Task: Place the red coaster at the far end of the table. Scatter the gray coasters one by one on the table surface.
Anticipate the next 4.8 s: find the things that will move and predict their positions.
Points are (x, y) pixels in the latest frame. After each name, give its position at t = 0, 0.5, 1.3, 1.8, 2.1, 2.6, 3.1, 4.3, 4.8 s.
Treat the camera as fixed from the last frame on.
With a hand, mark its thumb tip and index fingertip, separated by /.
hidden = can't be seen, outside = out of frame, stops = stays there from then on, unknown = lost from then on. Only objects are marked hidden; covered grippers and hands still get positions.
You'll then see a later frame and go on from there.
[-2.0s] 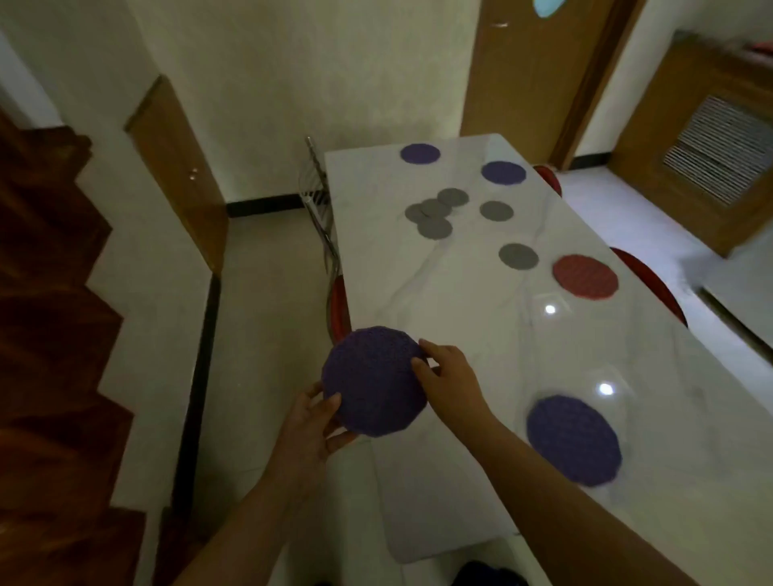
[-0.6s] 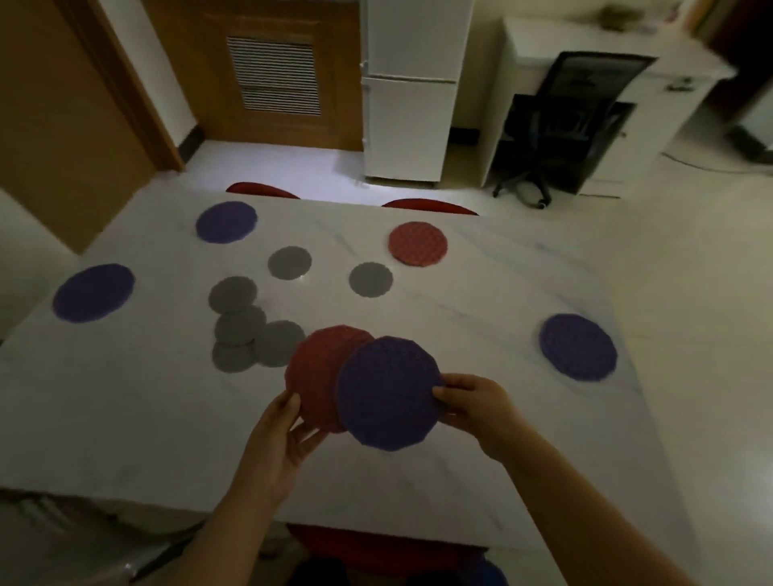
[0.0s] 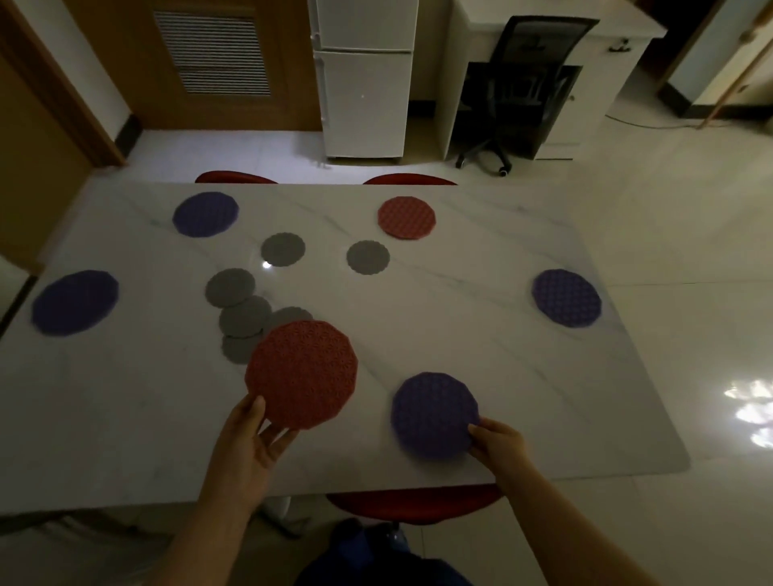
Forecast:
purple polygonal mat: (435, 416) (429, 420) (398, 423) stops
red polygonal mat: (302, 375) (300, 379) (286, 372) (166, 409) (152, 421) (154, 425) (155, 422) (148, 423) (148, 423)
gray scalloped coaster: (289, 318) (289, 318) (289, 318) (289, 318) (289, 318) (289, 318) (289, 318) (289, 330) (241, 349)
left hand: (260, 396)/(268, 380) (258, 400)/(266, 385) (235, 395)/(240, 381) (102, 419)/(102, 405) (82, 426)/(97, 417) (106, 432)/(128, 416) (114, 437)/(122, 415) (223, 366)/(229, 353) (214, 355)/(224, 347)
right hand: (469, 429)/(467, 424) (460, 434)/(464, 439) (369, 363)/(368, 356) (218, 405)/(219, 392) (187, 430)/(200, 417) (159, 447)/(185, 437) (161, 438)/(180, 423) (298, 328)/(311, 310) (259, 338)/(257, 336)

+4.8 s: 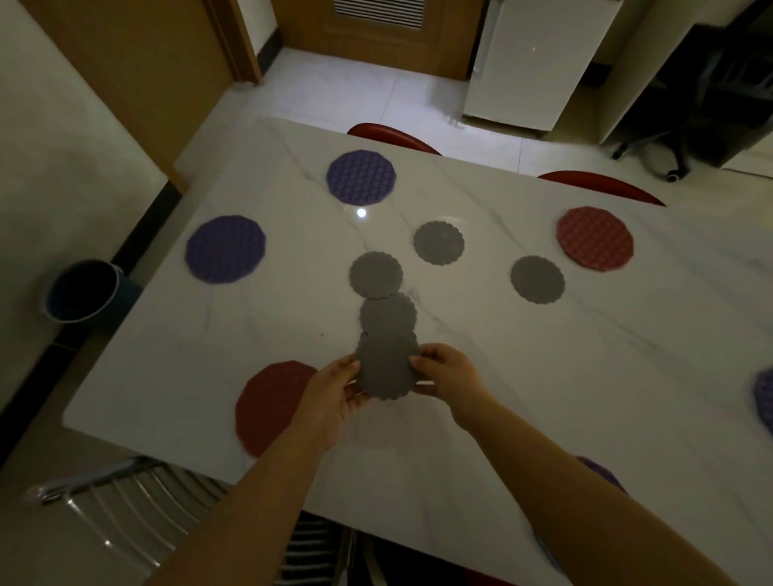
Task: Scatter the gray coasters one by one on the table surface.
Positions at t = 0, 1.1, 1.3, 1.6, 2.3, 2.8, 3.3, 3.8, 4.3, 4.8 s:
gray scalloped coaster: (388, 365) (343, 353) (343, 352) (335, 354) hidden hidden hidden hidden hidden hidden
gray scalloped coaster: (388, 314) (400, 329) (395, 324) (372, 332) (351, 357) (339, 358) (336, 357) hidden hidden hidden
gray scalloped coaster: (383, 354) (383, 354) (383, 354) (383, 354) (383, 354) (391, 343) (415, 316) (359, 352) (344, 348) (328, 342)
left hand: (359, 363)/(369, 356) (315, 358)/(322, 346) (317, 359)/(324, 347) (312, 359)/(320, 346) (329, 367)/(338, 353) (315, 372)/(326, 357) (314, 371)/(323, 356) (329, 365)/(340, 349) (320, 361)/(328, 345) (306, 355)/(312, 339)
right hand: (411, 359)/(410, 357) (420, 331)/(423, 330) (413, 330)/(415, 328) (398, 332)/(399, 329) (375, 350)/(386, 342) (394, 351)/(420, 325) (437, 313)/(437, 308) (381, 343)/(384, 332) (374, 316)/(384, 303) (372, 282)/(404, 264)

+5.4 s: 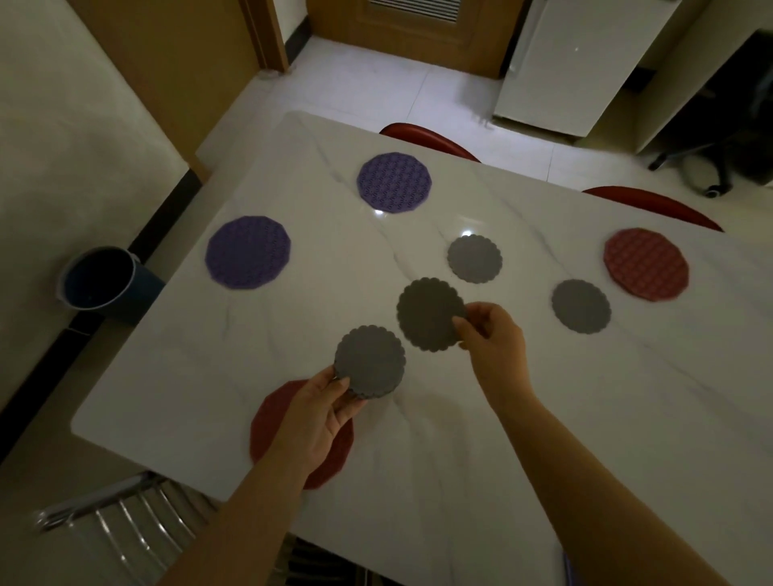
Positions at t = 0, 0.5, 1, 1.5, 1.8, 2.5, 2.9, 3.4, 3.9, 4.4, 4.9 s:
gray scalloped coaster: (431, 314) (418, 371) (415, 370) (406, 346) (406, 343) hidden hidden hidden hidden hidden hidden
gray scalloped coaster: (475, 259) (475, 259) (475, 259) (471, 257) (478, 259) (506, 386) (566, 440) (568, 398) (550, 355) (526, 362) hidden
gray scalloped coaster: (581, 306) (581, 306) (581, 306) (581, 306) (581, 306) (581, 306) (581, 306) (581, 306) (577, 304) (615, 317) (520, 428)
left hand: (349, 378)/(355, 358) (388, 386)/(397, 366) (395, 383)/(400, 366) (383, 362)/(390, 345) (383, 360)/(390, 342) (471, 392)/(479, 372) (535, 443)/(545, 423) (535, 405)/(544, 383) (525, 362)/(529, 345) (497, 372)/(506, 353) (475, 436)/(487, 408)
right hand: (457, 318)/(460, 311) (447, 368)/(451, 365) (445, 357)/(452, 350) (466, 267)/(501, 252) (487, 261)/(508, 253) (538, 381)/(541, 371) (594, 438)/(605, 414) (627, 341)/(633, 334) (578, 319)/(613, 310) (636, 325)/(652, 317) (554, 435)/(565, 420)

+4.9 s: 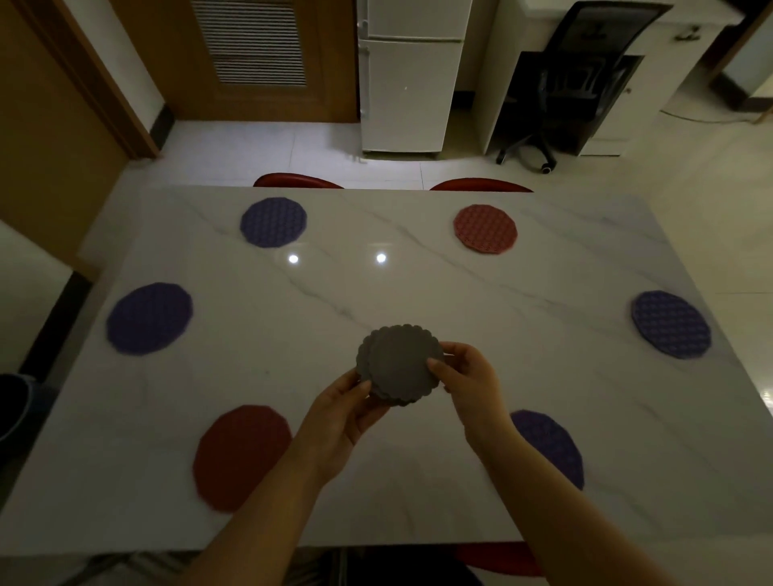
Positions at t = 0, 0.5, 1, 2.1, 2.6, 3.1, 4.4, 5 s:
gray scalloped coaster: hidden hidden hidden hidden hidden hidden (542, 430) (660, 425)
gray scalloped coaster: hidden hidden hidden (213, 447) (275, 451) (510, 456) (621, 462) (619, 462)
gray scalloped coaster: (403, 362) (383, 417) (338, 430) (343, 460) stops
left hand: (372, 381)/(379, 360) (344, 428)/(354, 397) (305, 447)/(307, 414) (184, 473)/(180, 445) (244, 473)/(244, 436) (479, 471)/(463, 439) (533, 450)/(516, 422) (653, 440)/(629, 414)
right hand: (430, 359)/(435, 345) (409, 408)/(420, 381) (368, 424)/(376, 392) (366, 452)/(372, 442) (372, 444)/(376, 425) (531, 439)/(532, 395) (637, 459)/(642, 464) (712, 412)/(692, 394)

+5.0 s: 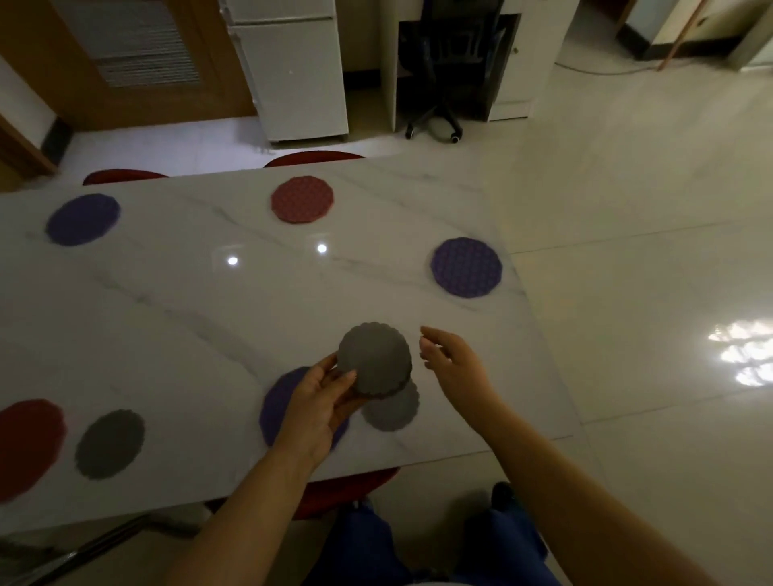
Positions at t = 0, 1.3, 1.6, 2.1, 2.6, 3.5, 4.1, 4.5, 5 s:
gray scalloped coaster: hidden (497, 231) (462, 234) (479, 231) (484, 222) (423, 86) (325, 75) (277, 93) (265, 105)
gray scalloped coaster: (374, 359) (500, 200) (471, 194) (457, 214) stops
left hand: (354, 373)/(346, 353) (495, 237)/(471, 239) (466, 243)/(438, 257) (489, 242)/(469, 260) (490, 238)/(477, 244) (427, 100)/(412, 119) (331, 90)/(322, 111) (290, 107)/(283, 112) (284, 115)/(281, 108)
right hand: (422, 340)/(422, 327) (513, 186)/(519, 185) (480, 178)/(477, 176) (459, 195)/(453, 197) (458, 181)/(449, 188) (413, 74)/(402, 81) (311, 72)/(308, 63) (259, 99)/(256, 94) (248, 119)/(243, 116)

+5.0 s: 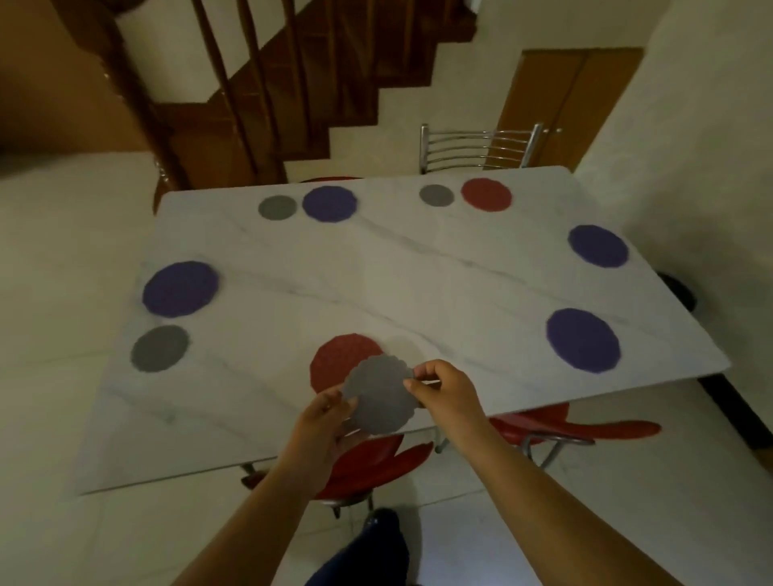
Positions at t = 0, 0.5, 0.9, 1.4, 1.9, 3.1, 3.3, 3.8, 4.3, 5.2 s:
gray scalloped coaster: hidden hidden hidden hidden hidden (596, 322) (593, 315) (601, 312) (624, 271) (586, 207)
gray scalloped coaster: hidden (345, 357) (325, 382) (332, 382) (410, 351) (648, 313) (644, 337) (634, 346) stops
gray scalloped coaster: (380, 394) (402, 333) (426, 372) stops
left hand: (356, 400)/(357, 395) (320, 360)/(325, 355) (304, 384)/(308, 377) (311, 385)/(314, 378) (394, 348)/(399, 345) (574, 326)/(581, 326) (572, 319)/(577, 319) (581, 315)/(586, 313) (601, 277)/(603, 274) (546, 252)/(552, 247)
right hand: (405, 377)/(411, 375) (425, 330)/(426, 328) (441, 364)/(446, 365) (441, 359)/(449, 355) (446, 335)/(440, 330) (684, 309)/(686, 306) (675, 332)/(674, 332) (668, 334)/(673, 335) (646, 261)/(635, 260) (597, 211)/(600, 207)

